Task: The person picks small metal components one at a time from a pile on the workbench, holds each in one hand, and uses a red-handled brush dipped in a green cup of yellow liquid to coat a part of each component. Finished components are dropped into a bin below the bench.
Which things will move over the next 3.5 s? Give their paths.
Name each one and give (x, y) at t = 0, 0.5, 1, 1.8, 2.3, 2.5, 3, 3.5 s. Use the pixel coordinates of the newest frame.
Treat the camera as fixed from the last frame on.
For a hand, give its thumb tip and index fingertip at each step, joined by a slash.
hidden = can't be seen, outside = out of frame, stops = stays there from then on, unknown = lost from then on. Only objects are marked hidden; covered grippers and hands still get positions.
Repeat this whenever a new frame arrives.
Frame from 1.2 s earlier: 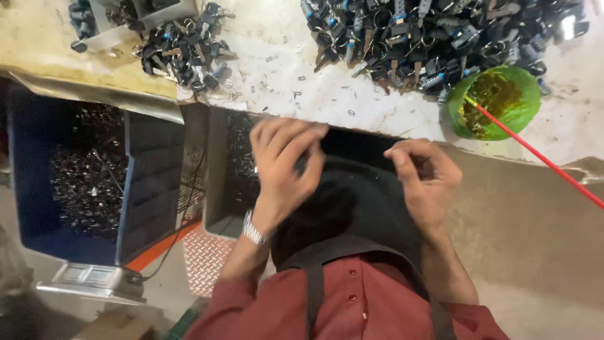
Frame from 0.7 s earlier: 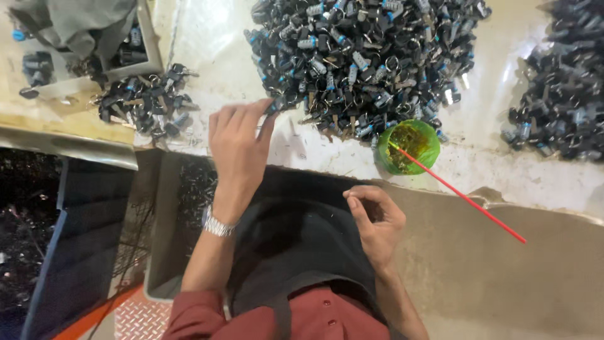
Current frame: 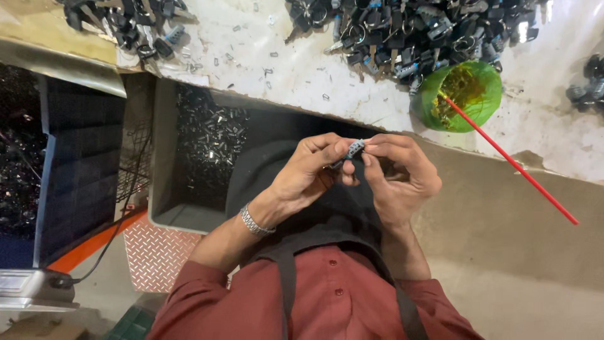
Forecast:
red-handled brush: (510, 159) (510, 159) (511, 165) (443, 159) (473, 167) (505, 159) (503, 152) (503, 152)
lock cylinder with black keys: (351, 152) (357, 153) (352, 154) (358, 137) (346, 141) (247, 132) hidden hidden
left hand: (339, 144)/(356, 147) (346, 151)/(351, 149) (348, 146)/(348, 152) (351, 119)/(364, 126) (335, 125)/(349, 129) (255, 126)/(247, 123) (319, 9)/outside (249, 29)/outside
right hand: (367, 152)/(376, 147) (369, 158)/(378, 154) (511, 164)/(495, 153) (470, 177)/(459, 163) (500, 188)/(490, 171) (510, 169)/(498, 158) (355, 142)/(386, 103) (374, 149)/(375, 142)

